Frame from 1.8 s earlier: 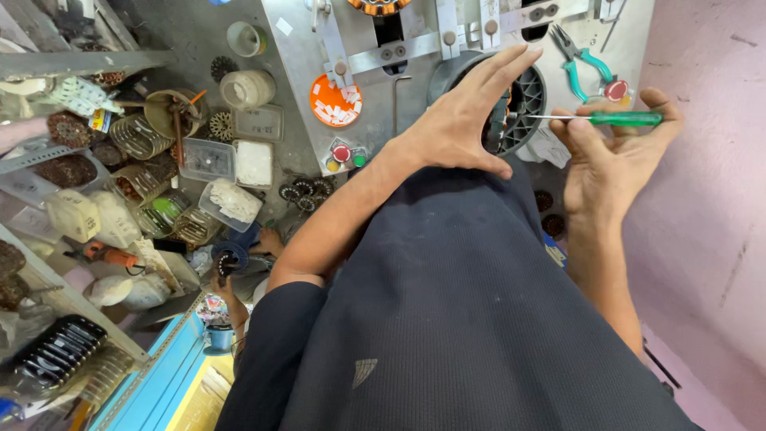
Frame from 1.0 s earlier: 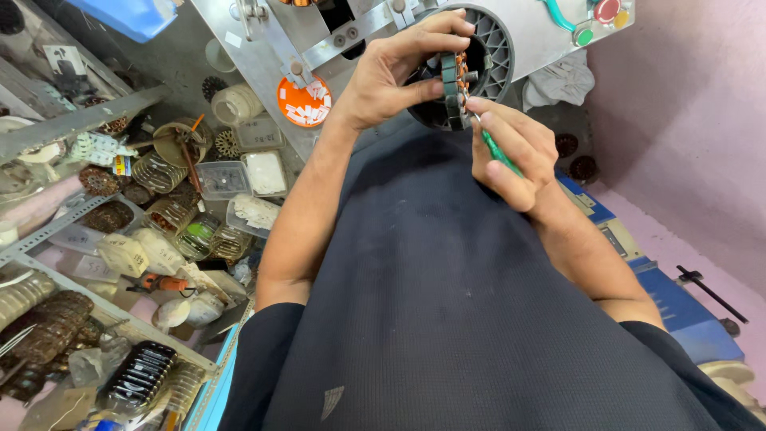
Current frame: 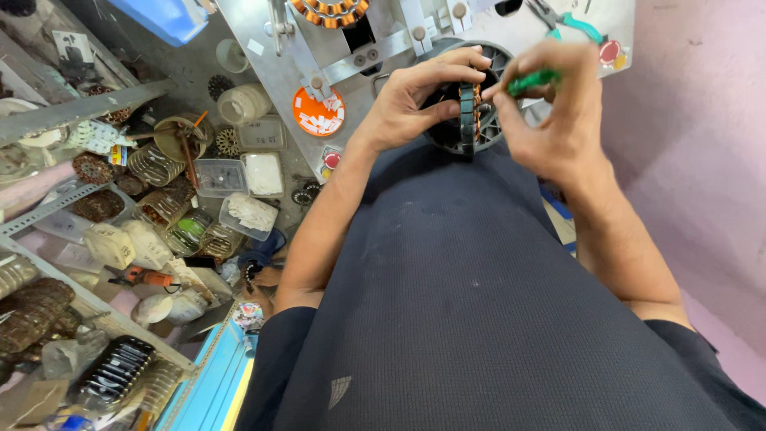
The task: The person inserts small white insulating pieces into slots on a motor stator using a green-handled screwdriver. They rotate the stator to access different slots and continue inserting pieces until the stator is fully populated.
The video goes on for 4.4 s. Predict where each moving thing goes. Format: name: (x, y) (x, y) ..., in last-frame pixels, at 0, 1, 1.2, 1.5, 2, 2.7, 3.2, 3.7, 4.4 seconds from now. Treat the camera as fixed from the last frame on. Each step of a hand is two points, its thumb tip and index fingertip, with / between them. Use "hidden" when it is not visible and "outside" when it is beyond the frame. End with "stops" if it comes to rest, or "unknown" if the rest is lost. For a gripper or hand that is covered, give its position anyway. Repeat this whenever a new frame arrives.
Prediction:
green-handled screwdriver: (517, 86) (575, 110) (494, 153) (499, 150) (506, 147) (532, 130) (516, 126) (507, 120) (511, 121)
copper-wound stator with shaft: (469, 115) (468, 86) (468, 86) (468, 86) (468, 86) (481, 104) stops
small white insulating piece: hidden hidden (392, 119) (447, 124) (469, 114) (496, 102) stops
left hand: (464, 113)/(482, 78) (313, 101)/(308, 102) (380, 131)/(378, 122) (435, 128)/(437, 118) (458, 146)/(473, 128) (475, 114)/(495, 74) (475, 111)/(493, 82) stops
right hand: (496, 84)/(534, 60) (566, 82)/(592, 58) (460, 136)/(454, 125) (456, 129)/(459, 123) (483, 135)/(483, 129) (499, 105)/(509, 103) (495, 106)/(498, 101) (494, 109)/(494, 103) (496, 109)/(492, 95)

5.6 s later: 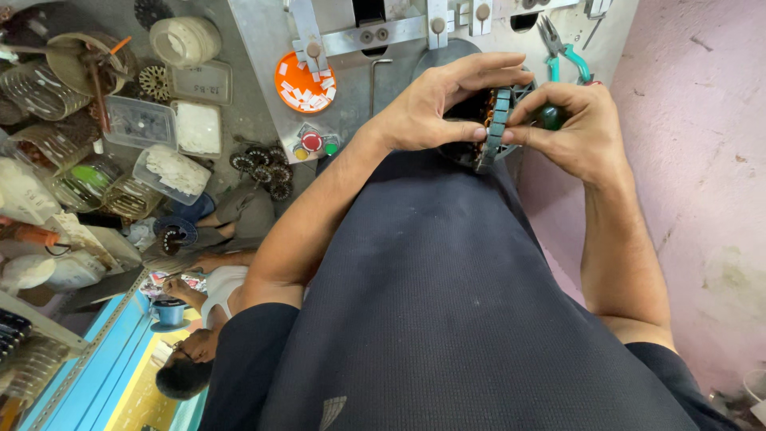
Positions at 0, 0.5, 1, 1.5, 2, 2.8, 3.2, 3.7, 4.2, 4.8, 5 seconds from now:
green-handled screwdriver: (549, 119) (542, 125) (590, 143) (536, 181) (543, 166) (555, 134) (604, 148) (585, 115) (641, 101) (593, 86) (599, 84)
copper-wound stator with shaft: (496, 127) (499, 122) (503, 121) (511, 114) (510, 113) (510, 122) (511, 121) (510, 120) (538, 89) stops
left hand: (485, 140)/(514, 61) (489, 140)/(522, 73) (504, 163)/(544, 70) (495, 120)/(537, 83) (498, 124)/(529, 90) (503, 129)/(533, 98) (506, 121)/(535, 97) (508, 119)/(533, 94) (371, 68)/(366, 57) (338, 68)/(331, 61) (344, 77)/(339, 66)
right hand: (504, 132)/(514, 117) (511, 128)/(518, 116) (581, 137)/(657, 129) (510, 177)/(532, 199) (528, 144)/(552, 182) (547, 130)/(575, 146) (581, 137)/(642, 162) (559, 108)/(613, 102) (664, 67)/(669, 51) (583, 76)/(576, 71) (587, 74)/(583, 65)

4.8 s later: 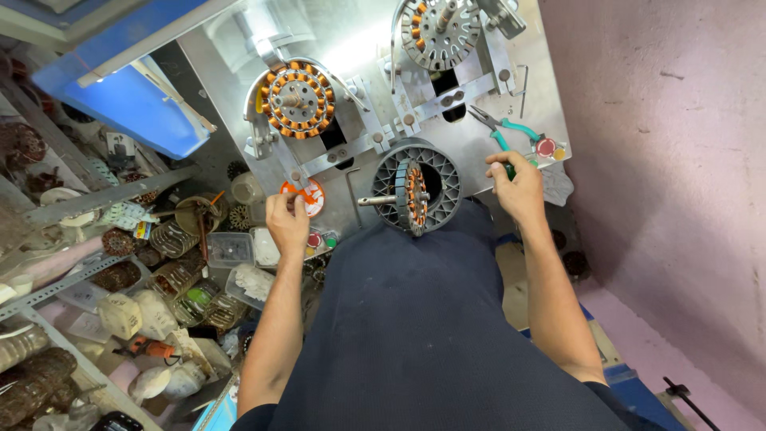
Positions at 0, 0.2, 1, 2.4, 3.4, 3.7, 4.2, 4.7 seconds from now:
green-handled screwdriver: (507, 171) (506, 170) (497, 230) (440, 271) (447, 265) (441, 264) (436, 249) (456, 221)
copper-wound stator with shaft: (410, 196) (410, 196) (410, 196) (410, 196) (411, 230) stops
small white insulating piece: hidden hidden hidden (405, 263) (416, 233) (413, 233) hidden hidden
left hand: (301, 199)/(296, 196) (307, 204)/(301, 198) (292, 199)/(285, 192) (394, 262)/(396, 264) (405, 237)/(412, 216) (402, 239)/(410, 217) (400, 232)/(409, 215) (398, 242)/(406, 216)
right hand: (494, 166)/(488, 162) (492, 165)/(487, 159) (470, 210)/(471, 201) (416, 253)/(416, 249) (420, 233)/(423, 234) (418, 236)/(417, 234) (416, 238)/(414, 232) (424, 236)/(423, 224)

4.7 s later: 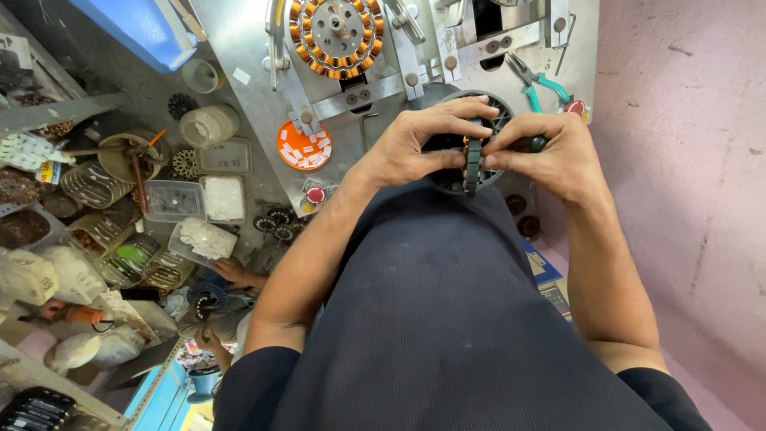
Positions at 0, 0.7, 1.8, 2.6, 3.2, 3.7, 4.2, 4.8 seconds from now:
green-handled screwdriver: (534, 145) (530, 154) (563, 169) (554, 152) (528, 141) (590, 140) (547, 160) (548, 179)
copper-wound stator with shaft: (473, 160) (474, 163) (487, 143) (486, 151) (480, 153) (480, 146) stops
left hand: (466, 166)/(485, 134) (458, 162)/(483, 132) (488, 189)/(504, 95) (474, 154)/(498, 121) (475, 151)/(493, 121) (327, 146)/(324, 137) (317, 143)/(316, 137) (369, 154)/(375, 147)
right hand: (490, 162)/(491, 148) (487, 164)/(493, 149) (537, 160)/(617, 158) (532, 146)/(589, 140) (508, 138)/(549, 124) (579, 131)/(629, 112) (536, 148)/(573, 128) (529, 169)/(521, 156)

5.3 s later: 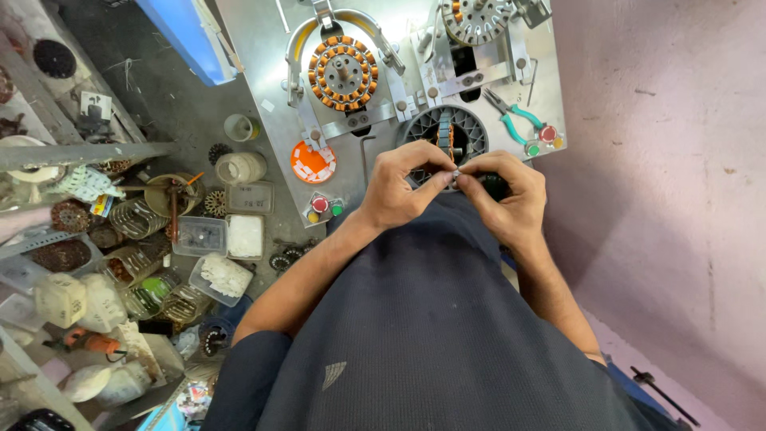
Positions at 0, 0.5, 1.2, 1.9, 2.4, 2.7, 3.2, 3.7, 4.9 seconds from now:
green-handled screwdriver: (498, 187) (479, 186) (490, 175) (481, 176) (477, 163) (479, 169) (494, 160) (483, 152) (522, 156)
copper-wound stator with shaft: (445, 138) (445, 138) (453, 171) (454, 174) (451, 170) (450, 168) (452, 175) (455, 172) (449, 163)
small white insulating piece: (456, 174) (458, 164) (463, 155) (458, 154) (457, 159) (457, 162) (457, 166) hidden hidden
left hand: (449, 174)/(449, 166) (452, 179)/(453, 167) (444, 165)/(443, 161) (442, 166)/(441, 165) (442, 160)/(445, 152) (444, 159)/(452, 148) (439, 169)/(442, 154) (444, 174)/(448, 151) (455, 192)/(455, 128)
right hand: (460, 178)/(467, 170) (460, 178)/(463, 171) (472, 163)/(471, 158) (470, 165)/(462, 158) (468, 164)/(459, 157) (470, 167)/(460, 158) (462, 169)/(465, 165) (449, 163)/(459, 152) (515, 156)/(564, 140)

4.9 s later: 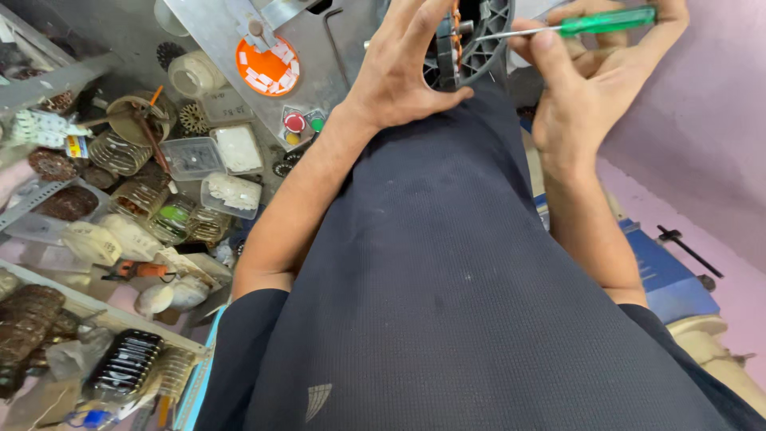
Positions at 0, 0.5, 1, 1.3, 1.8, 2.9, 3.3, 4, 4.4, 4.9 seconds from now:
green-handled screwdriver: (565, 26) (507, 102) (516, 32) (565, 29) (510, 48) outside outside outside (429, 121) (380, 124)
copper-wound stator with shaft: (449, 42) (454, 46) (453, 47) (459, 47) (462, 52) outside stops
small white insulating piece: hidden hidden hidden hidden hidden hidden hidden hidden (268, 43) (284, 62)
left hand: (460, 91)/outside (441, 53)/(443, 1) (443, 53)/(450, 2) (453, 47)/(465, 3) (459, 54)/(476, 0) (294, 60)/(281, 46) (289, 63)/(282, 42) (288, 42)/(265, 19) (269, 43)/(259, 31) (274, 68)/(247, 64)
right hand: (553, 31)/outside (489, 80)/(538, 118) (504, 41)/(541, 27) (540, 35)/outside (490, 39)/(537, 21) outside outside outside (395, 116)/(394, 101) (358, 132)/(355, 107)

